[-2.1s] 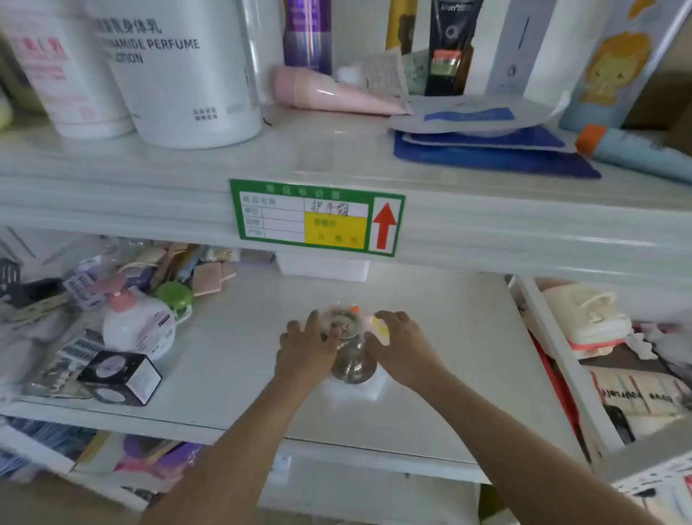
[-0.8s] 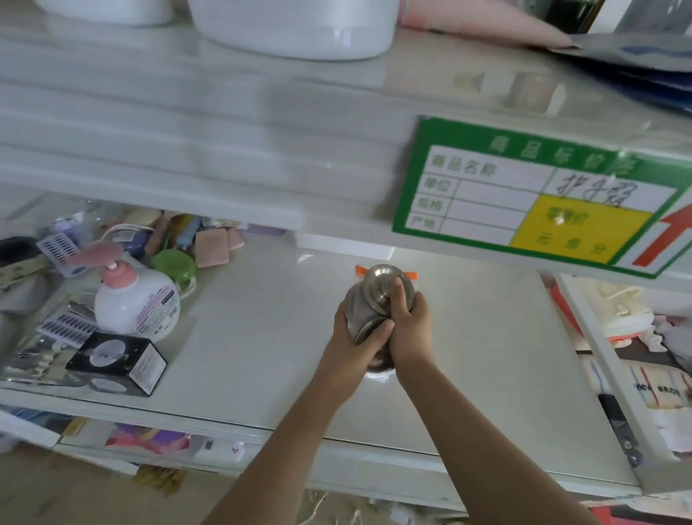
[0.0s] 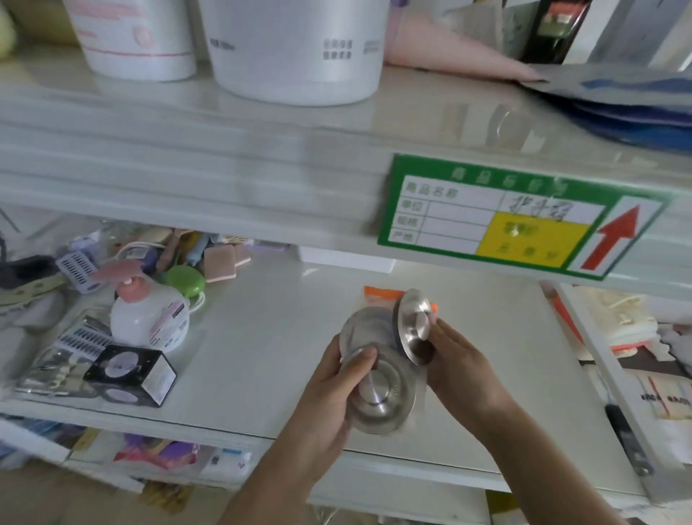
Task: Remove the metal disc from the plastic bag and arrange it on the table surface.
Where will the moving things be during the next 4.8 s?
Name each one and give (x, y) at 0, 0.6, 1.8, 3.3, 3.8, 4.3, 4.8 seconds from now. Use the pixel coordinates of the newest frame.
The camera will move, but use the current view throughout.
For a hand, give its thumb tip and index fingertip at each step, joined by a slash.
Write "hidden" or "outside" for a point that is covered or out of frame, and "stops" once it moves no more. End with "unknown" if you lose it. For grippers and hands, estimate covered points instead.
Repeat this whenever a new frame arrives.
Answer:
small metal disc: (414, 326) (397, 367) (366, 292) (359, 298) stops
medium metal disc: (378, 394) (376, 429) (335, 431) (391, 334) (359, 339) hidden hidden
large metal disc: (370, 337) (361, 382) (315, 384) (274, 369) (262, 380) (293, 362) (299, 359)
translucent bag with orange trim: (391, 352) (392, 395) (332, 391) (294, 378) (283, 393) (314, 374) (343, 384)
left hand: (377, 354)/(384, 336) (369, 388)/(372, 382) (325, 387)/(323, 394) (278, 366)/(279, 358) (267, 380)/(269, 375) (297, 363)/(300, 356) (319, 375)/(310, 341)
right hand: (421, 324)/(398, 325) (429, 356)/(414, 372) (362, 296)/(380, 300) (404, 323)/(402, 345) (373, 326)/(373, 333) (342, 330)/(330, 327) (368, 301)/(348, 351)

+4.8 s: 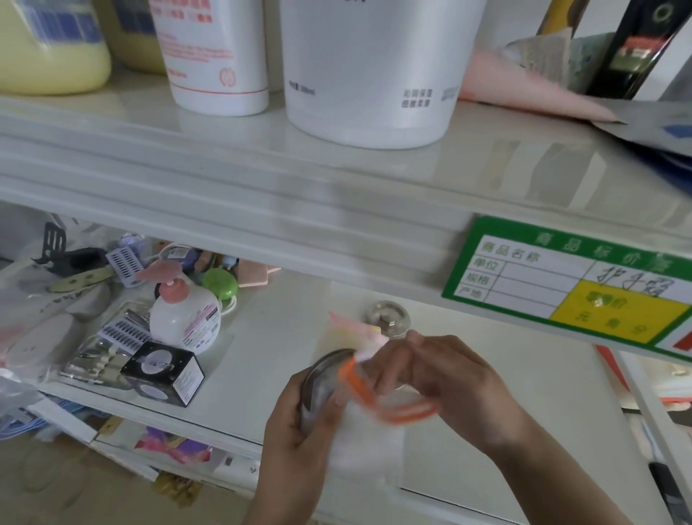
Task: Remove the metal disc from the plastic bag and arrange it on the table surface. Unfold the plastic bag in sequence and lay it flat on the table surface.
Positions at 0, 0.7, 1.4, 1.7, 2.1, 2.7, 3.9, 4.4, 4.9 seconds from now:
large metal disc: (328, 382) (415, 346) (374, 432) (383, 434) stops
translucent bag with orange trim: (373, 417) (316, 416) (277, 399) (339, 413) (429, 409) (462, 353) (477, 353) stops
translucent bag with pink trim: (358, 344) (301, 376) (314, 395) (321, 405) (330, 419) (318, 447) (405, 425) (374, 442) (442, 436)
left hand: (346, 400)/(339, 363) (295, 417)/(291, 390) (258, 395)/(251, 377) (318, 409)/(326, 392) (342, 420)/(337, 393) (330, 452)/(324, 423) (421, 447)/(393, 377) unknown
right hand: (404, 332)/(380, 381) (435, 343)/(433, 367) (386, 422)/(394, 426) (391, 369)/(400, 415) (456, 372)/(440, 379) (473, 330)/(476, 338) (425, 395)/(429, 409) (392, 456)/(390, 446) (468, 389)/(455, 380)

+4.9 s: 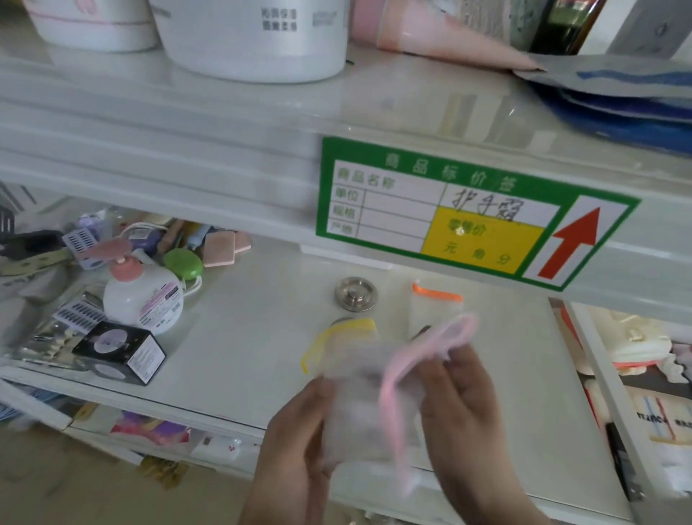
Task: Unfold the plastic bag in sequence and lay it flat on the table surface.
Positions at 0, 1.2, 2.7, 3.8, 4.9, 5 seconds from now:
translucent bag with pink trim: (387, 398) (517, 347) (516, 340) stops
translucent bag with yellow trim: (338, 352) (343, 432) (429, 415) (438, 423) stops
translucent bag with yellow trim: hidden hidden (320, 436) (407, 440) (536, 449) (540, 453)
left hand: (370, 368)/(385, 379) (350, 437)/(338, 405) (323, 443)/(305, 388) (413, 457)/(389, 392) (450, 464)/(450, 423) (461, 455)/(455, 410)
right hand: (407, 350)/(396, 343) (529, 336)/(553, 327) (451, 379)/(448, 390) (442, 401)/(418, 429) (549, 441)/(556, 415) (535, 448)/(531, 414)

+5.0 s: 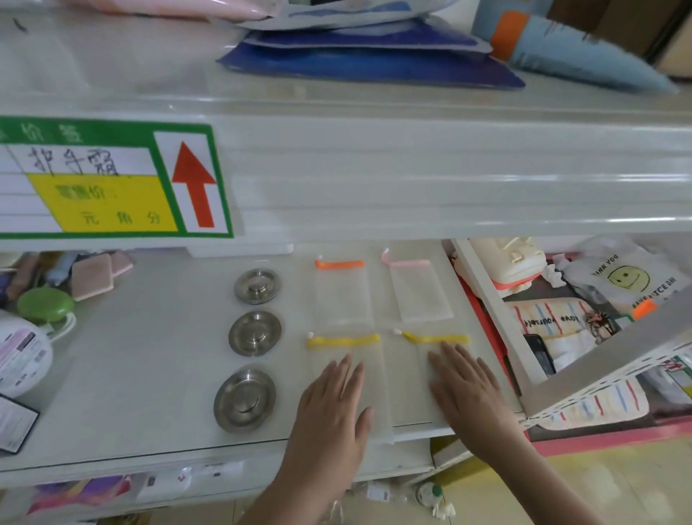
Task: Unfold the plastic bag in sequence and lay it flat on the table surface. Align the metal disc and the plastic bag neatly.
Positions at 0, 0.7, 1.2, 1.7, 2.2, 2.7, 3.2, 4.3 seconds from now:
translucent bag with yellow trim: (441, 381) (424, 368) stops
left hand: (369, 408)/(361, 368) (364, 325)/(351, 296) (367, 316)/(351, 291) (382, 386)/(367, 353) (350, 373)/(335, 333) (258, 370)/(251, 339) (263, 358)/(251, 330) (240, 429)/(239, 388)
right hand: (433, 379)/(432, 350) (422, 308)/(427, 285) (393, 307)/(396, 285) (413, 372)/(411, 340) (406, 358)/(405, 325) (247, 310)/(250, 290) (246, 306)/(248, 289) (316, 434)/(332, 392)

